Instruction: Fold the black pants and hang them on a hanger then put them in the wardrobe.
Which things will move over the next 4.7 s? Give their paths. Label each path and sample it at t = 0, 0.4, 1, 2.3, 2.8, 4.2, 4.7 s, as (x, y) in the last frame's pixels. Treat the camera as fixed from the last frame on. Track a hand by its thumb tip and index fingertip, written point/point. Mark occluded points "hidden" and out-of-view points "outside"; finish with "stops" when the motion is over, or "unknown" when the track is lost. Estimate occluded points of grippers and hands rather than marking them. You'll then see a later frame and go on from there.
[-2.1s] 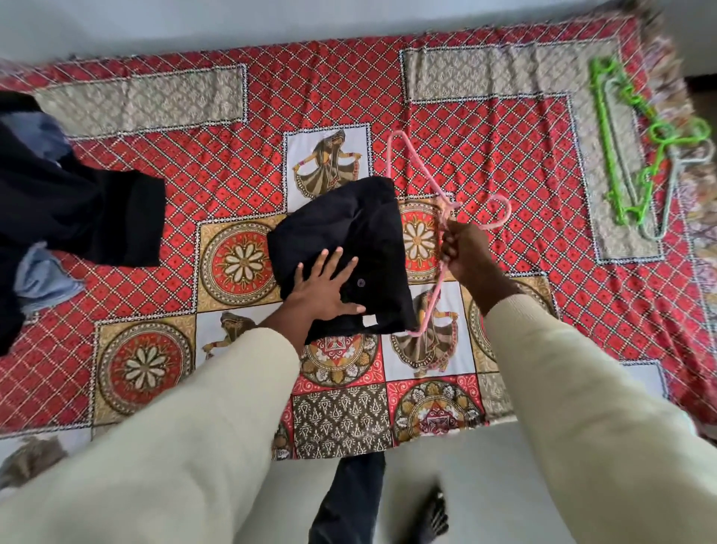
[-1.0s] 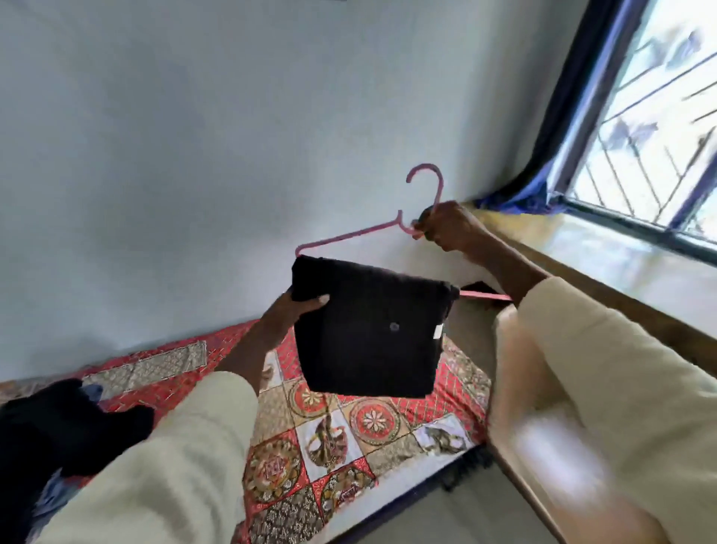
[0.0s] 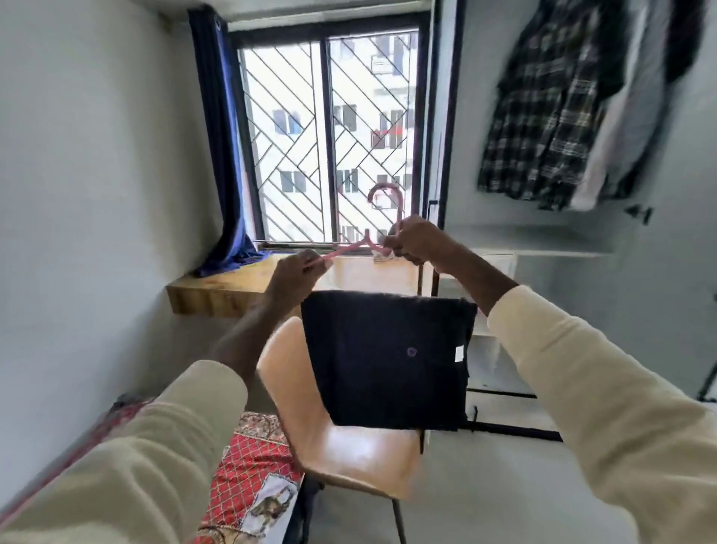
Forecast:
pink plastic hanger: (381, 249) (493, 230) (570, 190) (538, 29) (539, 16) hidden hidden
folded black pants with white tag: (390, 359) (504, 327) (568, 274) (524, 85) (527, 63) hidden hidden
left hand: (331, 261)/(316, 276) (447, 242)/(437, 255) (525, 198)/(518, 205) (501, 64)/(494, 54) (509, 62)/(503, 52) (497, 196)/(492, 191) (499, 409)/(490, 412)
right hand: (380, 240)/(391, 251) (561, 251)/(562, 262) (638, 231)/(649, 227) (571, 20)/(572, 16) (564, 2)/outside (512, 196)/(508, 196) (500, 376)/(493, 378)

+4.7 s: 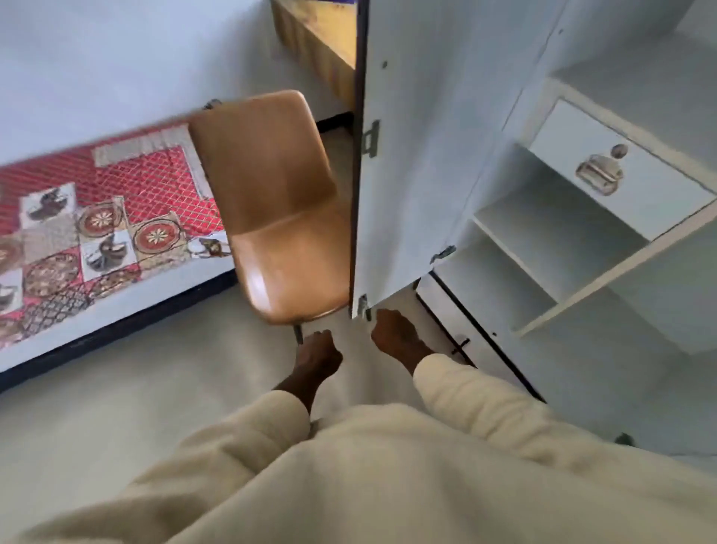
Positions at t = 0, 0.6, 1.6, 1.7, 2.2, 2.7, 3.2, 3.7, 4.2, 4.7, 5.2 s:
left hand: (331, 351)/(328, 344) (19, 445)/(24, 441) outside outside outside outside outside outside outside outside outside
right hand: (380, 327)/(379, 322) (80, 373)/(86, 375) outside outside outside outside outside outside outside outside outside

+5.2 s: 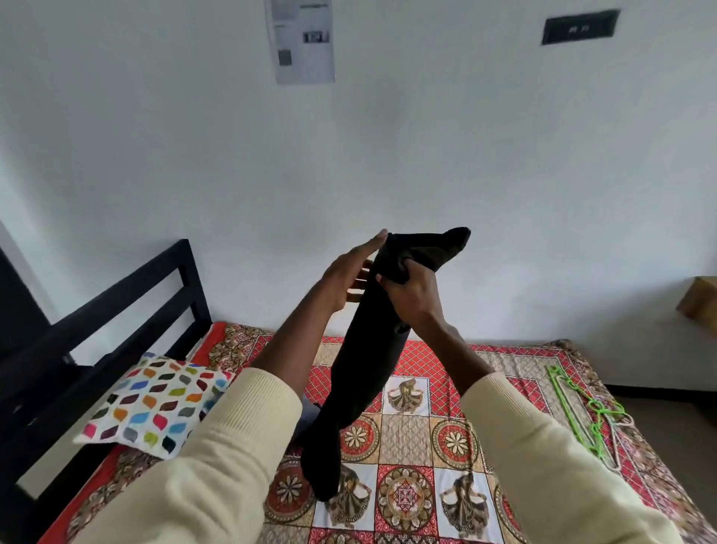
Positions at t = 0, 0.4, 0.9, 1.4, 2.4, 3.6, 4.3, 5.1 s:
black trousers: (364, 353) (414, 348) (466, 337) (525, 334) (452, 363) (441, 424) (450, 430) (441, 318)
left hand: (388, 235)/(386, 269) (380, 228)/(390, 232) (495, 218)/(476, 233) (448, 242)/(451, 246) (367, 251)/(369, 263) (400, 340)/(393, 343) (439, 325)/(435, 331) (431, 164)/(443, 157)
right hand: (382, 274)/(389, 281) (374, 266)/(394, 261) (540, 170)/(542, 172) (585, 199)/(575, 199) (568, 276)/(558, 275) (497, 344)/(497, 343) (448, 341)/(444, 333) (481, 224)/(469, 212)

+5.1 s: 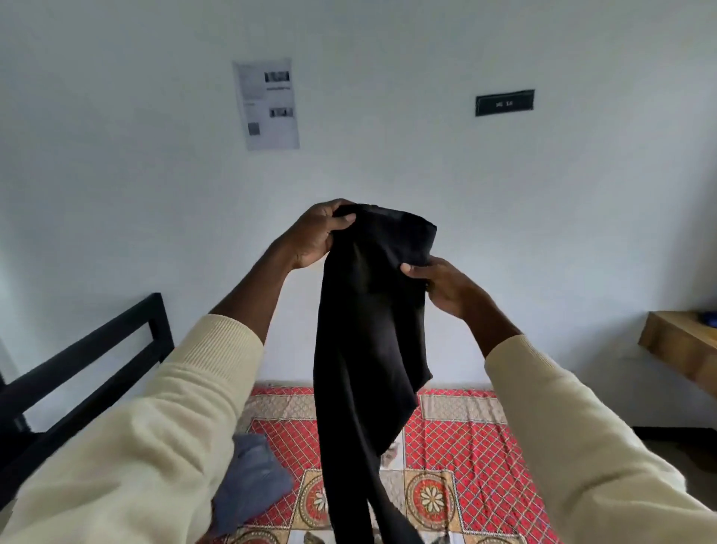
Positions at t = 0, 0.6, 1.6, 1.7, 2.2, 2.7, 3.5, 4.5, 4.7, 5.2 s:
black trousers: (370, 359) (384, 309) (392, 369) (388, 365) (408, 335) (476, 389) (333, 486) (325, 479) (325, 479) (347, 486)
blue jeans: (247, 482) (247, 482) (247, 482) (247, 482) (247, 482) (247, 482) (247, 482) (231, 465) (210, 447) (210, 447)
left hand: (354, 221)/(363, 215) (332, 172)/(333, 159) (410, 220)/(394, 220) (407, 216)/(392, 215) (346, 214)/(330, 221) (383, 328)/(370, 344) (255, 475)/(251, 487) (212, 440)/(203, 439) (183, 431)/(166, 433) (248, 517)/(234, 521)
right hand: (402, 271)/(395, 260) (390, 186)/(389, 181) (449, 344)/(449, 364) (439, 345)/(442, 350) (466, 293)/(465, 300) (509, 334)/(511, 343) (338, 458)/(347, 456) (260, 465)/(275, 451) (272, 471)/(284, 456) (299, 515)/(305, 505)

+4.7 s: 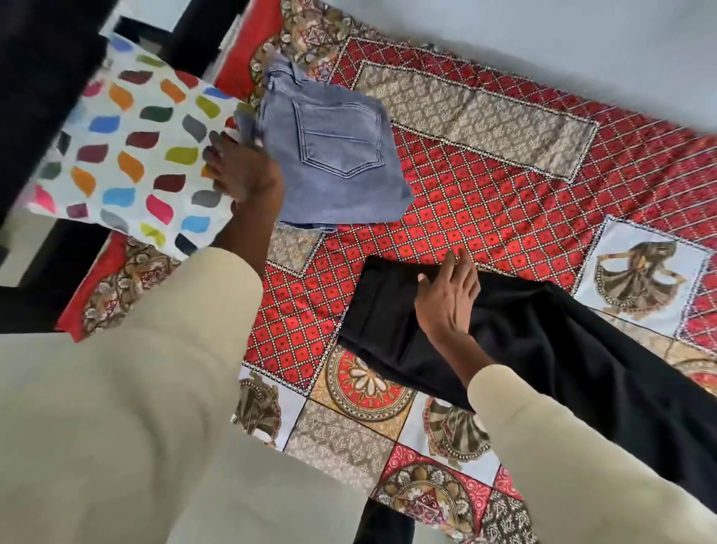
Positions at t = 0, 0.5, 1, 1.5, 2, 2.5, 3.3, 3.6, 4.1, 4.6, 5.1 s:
black trousers: (538, 348) (579, 383) (580, 398) (580, 398) outside (683, 453) (716, 471) (714, 467) (686, 439) (699, 451) (680, 449)
left hand: (256, 147)/(224, 139) (374, 321)/(352, 310) (474, 375)/(472, 345) (612, 441)/(630, 420) outside outside outside outside outside outside outside
right hand: (424, 276)/(451, 253) (458, 358)/(468, 338) (501, 389)/(505, 361) (692, 513)/(702, 482) outside outside outside outside outside outside outside

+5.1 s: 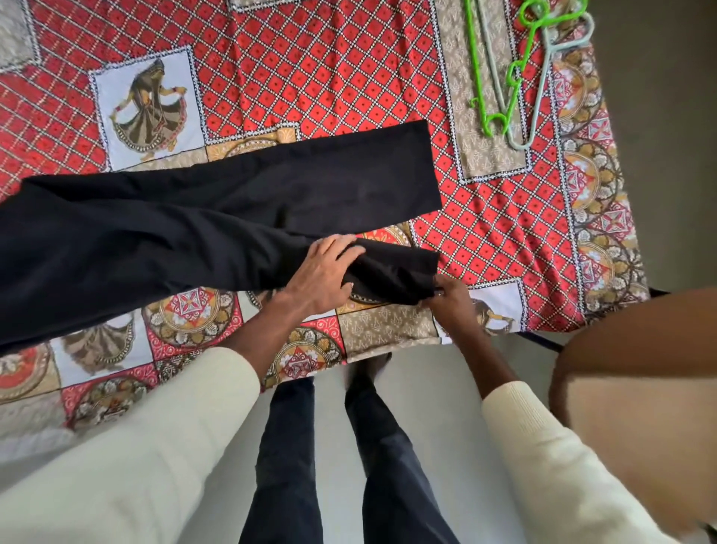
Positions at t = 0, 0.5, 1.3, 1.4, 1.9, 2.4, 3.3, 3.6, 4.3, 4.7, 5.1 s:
black trousers: (151, 238) (151, 244) (150, 242) (153, 240) (160, 238) (146, 241) (147, 233) (147, 233) (146, 230) (132, 234) (81, 242)
left hand: (349, 287)/(358, 255) (348, 313)/(343, 311) (343, 261)/(346, 229) (348, 274)/(356, 254) (349, 317)/(339, 319) (267, 197)/(267, 179) (295, 217)/(263, 196) (307, 221)/(271, 188) (330, 217)/(312, 179) (309, 136)/(324, 160) (49, 202)/(60, 211)
right hand: (425, 308)/(419, 293) (423, 300)/(424, 308) (447, 279)/(449, 278) (439, 285)/(438, 283) (419, 300)/(422, 296) (435, 144)/(439, 113) (372, 185)/(387, 154) (335, 217)/(344, 182) (400, 173)/(439, 168) (355, 165)/(356, 155) outside/(12, 266)

